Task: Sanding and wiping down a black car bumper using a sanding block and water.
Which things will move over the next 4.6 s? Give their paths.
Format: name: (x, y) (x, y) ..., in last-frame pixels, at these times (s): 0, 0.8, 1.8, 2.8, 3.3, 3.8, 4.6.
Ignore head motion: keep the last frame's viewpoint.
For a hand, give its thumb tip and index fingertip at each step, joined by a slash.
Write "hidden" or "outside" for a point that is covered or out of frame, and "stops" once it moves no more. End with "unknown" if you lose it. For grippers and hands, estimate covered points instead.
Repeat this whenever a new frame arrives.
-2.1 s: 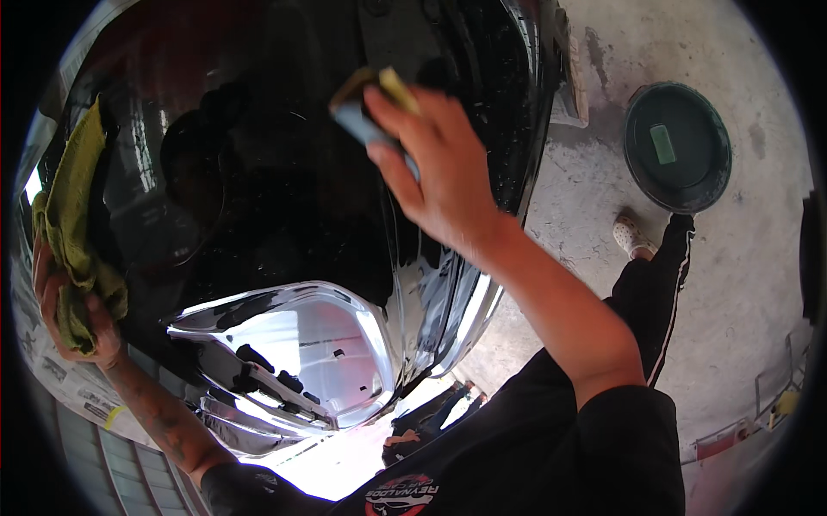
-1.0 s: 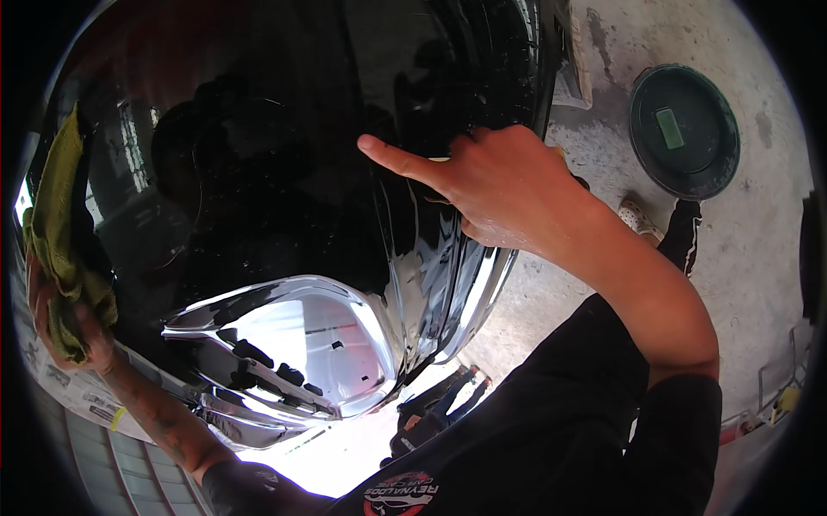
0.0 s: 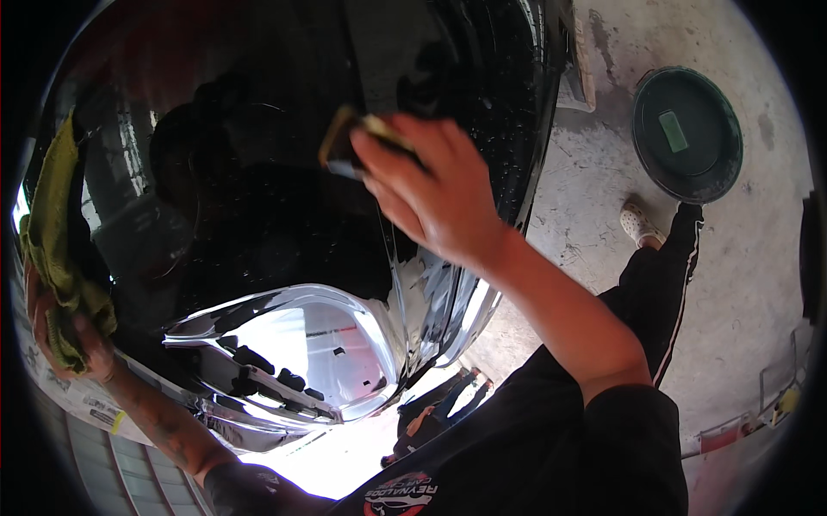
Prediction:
sanding block wrapped in grey sandpaper: (362, 147) (351, 115) (350, 131) (342, 87) (355, 140) (345, 86) outside
right hand: (376, 174)/(356, 135) (365, 150)/(346, 106) (364, 160)/(347, 120) (348, 140)/(344, 87) (362, 165)/(353, 116) (354, 120)/(347, 66) (350, 49)/outside

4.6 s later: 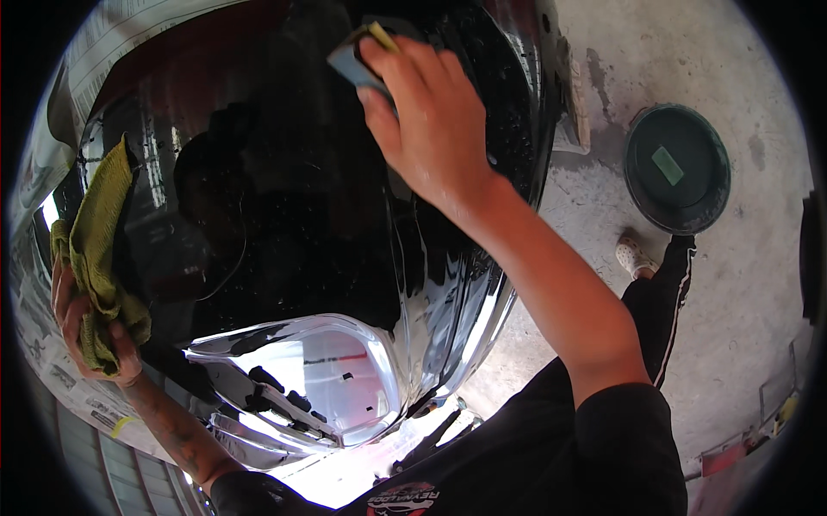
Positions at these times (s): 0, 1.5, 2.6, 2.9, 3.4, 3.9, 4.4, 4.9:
sanding block wrapped in grey sandpaper: (363, 61) (349, 17) (349, 34) (355, 43) (348, 27) (367, 162) (369, 112) (400, 111)
yellow-green cloth: (98, 264) (101, 266) (100, 266) (100, 266) (99, 264) (99, 261) (99, 258) (114, 239)
right hand: (371, 109)/(368, 62) (349, 58)/(355, 19) (358, 78)/(352, 36) (359, 81)/(356, 38) (355, 65)/(353, 22) (374, 196)/(369, 151) (373, 153)/(374, 105) (377, 155)/(380, 112)

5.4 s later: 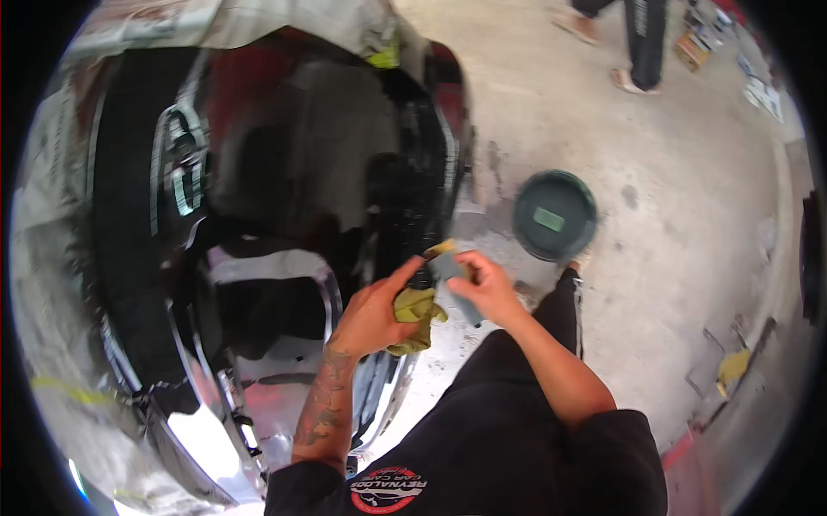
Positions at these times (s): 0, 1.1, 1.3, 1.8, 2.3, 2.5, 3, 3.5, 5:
sanding block wrapped in grey sandpaper: (454, 276) (475, 448) (458, 442) (427, 427) (424, 446) (423, 456) (422, 459) (421, 462) (445, 467)
yellow-green cloth: (415, 319) (475, 468) (460, 466) (418, 436) (417, 460) (416, 472) (414, 475) (412, 478) (440, 481)
green rectangular sponge: (549, 219) (553, 217) (539, 168) (526, 154) (375, 112) (386, 313) (394, 58) (395, 300) (366, 191)
left hand: (419, 319)/(418, 276) (473, 452)/(459, 446) (462, 443)/(446, 434) (432, 433)/(420, 423) (431, 458)/(423, 452) (434, 455)/(428, 448) (455, 460)/(446, 453) (427, 464)/(420, 458) (452, 466)/(446, 461)
right hand: (444, 282)/(447, 260) (553, 222)/(552, 216) (546, 176)/(536, 171) (527, 159)/(525, 145) (392, 138)/(380, 111) (406, 292)/(379, 282) (405, 89)/(404, 54) (424, 285)/(397, 280) (389, 204)/(370, 177)

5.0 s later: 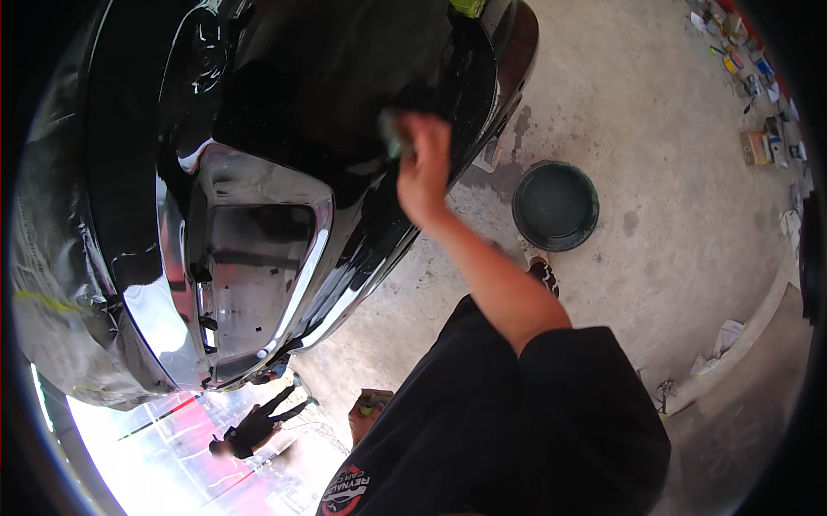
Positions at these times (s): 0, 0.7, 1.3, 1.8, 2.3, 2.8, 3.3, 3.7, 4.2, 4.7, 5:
sanding block wrapped in grey sandpaper: (375, 399) (383, 390) (502, 247) (560, 187) (571, 186) (579, 188) (578, 188) (578, 190) (580, 186) (586, 184) (587, 176)
yellow-green cloth: (367, 410) (372, 402) (491, 266) (546, 206) (550, 200) (553, 204) (557, 201) (551, 198) (554, 194) (558, 193) (559, 202)
green rectangular sponge: (393, 133) (403, 107) (573, 205) (579, 183) hidden hidden hidden hidden hidden hidden hidden
left hand: (381, 400)/(377, 393) (389, 390)/(384, 381) (502, 257)/(499, 231) (559, 197)/(561, 180) (563, 196)/(563, 176) (565, 200)/(567, 187) (570, 197)/(577, 181) (563, 193)/(561, 178) (560, 186)/(560, 176) stops
right hand: (410, 148)/(402, 119) (427, 122)/(413, 92) (577, 210)/(570, 194) (585, 201)/(581, 191) (579, 194)/(577, 187) (580, 195)/(580, 184) (570, 205)/(582, 183) (575, 203)/(583, 189) (576, 197)/(585, 185) (581, 191)/(589, 177) (583, 183)/(590, 168)

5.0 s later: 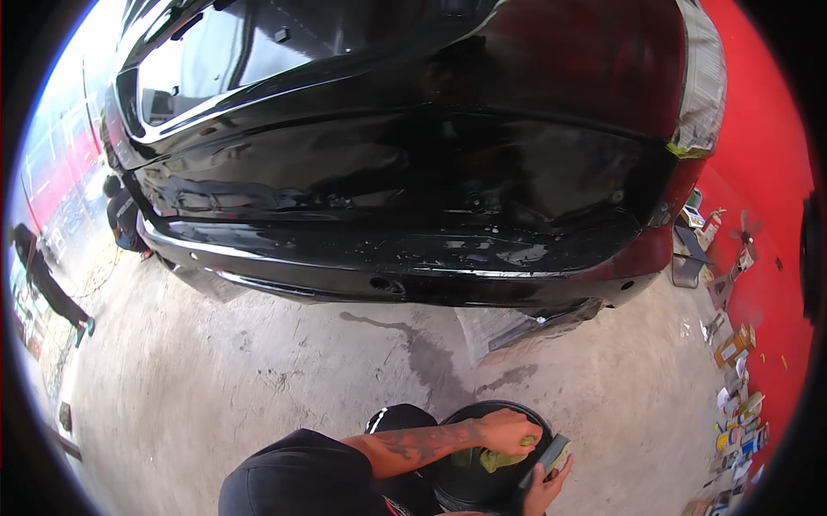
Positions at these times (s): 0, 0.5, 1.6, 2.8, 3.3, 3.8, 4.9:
sanding block wrapped in grey sandpaper: (549, 458) (524, 483) (525, 448) (530, 447) (535, 451) (535, 444) (547, 477)
yellow-green cloth: (500, 458) (479, 468) (477, 463) (492, 460) (495, 466) (495, 465) (467, 462)
left hand: (530, 447)/(529, 439) (503, 480)/(538, 467) (514, 447)/(531, 433) (522, 440)/(546, 417) (529, 442)/(552, 424) (530, 441)/(548, 425) (500, 459)/(517, 436)
right hand: (541, 462)/(556, 454) (545, 460)/(520, 463) (515, 455)/(533, 448) (520, 456)/(536, 441) (524, 463)/(537, 448) (526, 456)/(536, 443) (553, 470)/(565, 465)

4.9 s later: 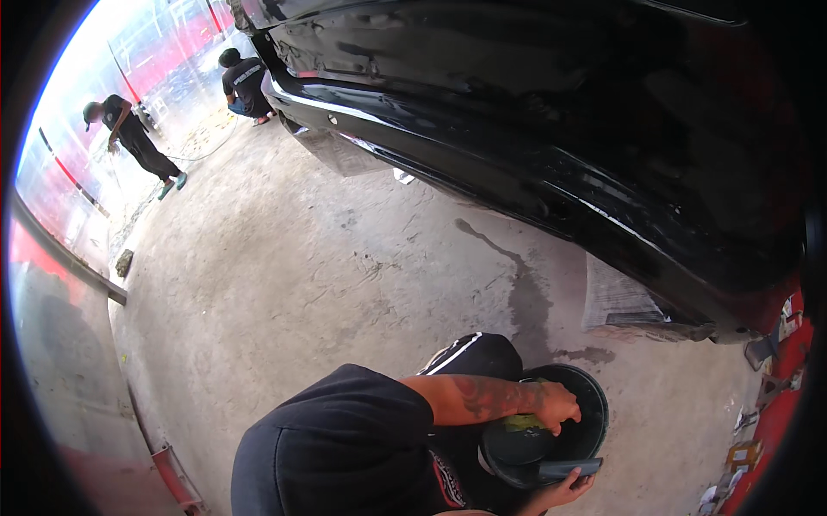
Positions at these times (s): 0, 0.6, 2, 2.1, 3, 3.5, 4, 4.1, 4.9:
sanding block wrapped in grey sandpaper: (571, 470) (630, 412) (596, 428) (592, 431) (589, 425) stops
yellow-green cloth: (522, 421) (527, 419) (499, 403) (500, 405) (512, 402) (506, 405) (505, 404) (504, 404) (498, 401)
left hand: (552, 432)/(575, 416) (563, 427)/(583, 408) (551, 415)/(571, 397) (544, 418)/(564, 402) (547, 422)/(561, 413) (539, 423)/(554, 413) (537, 421)/(551, 412) (537, 421)/(551, 411) (512, 414)/(527, 398)
right hand: (581, 466)/(590, 466) (624, 409)/(635, 400) (589, 429)/(610, 417) (578, 429)/(601, 417) (577, 424)/(600, 417) stops

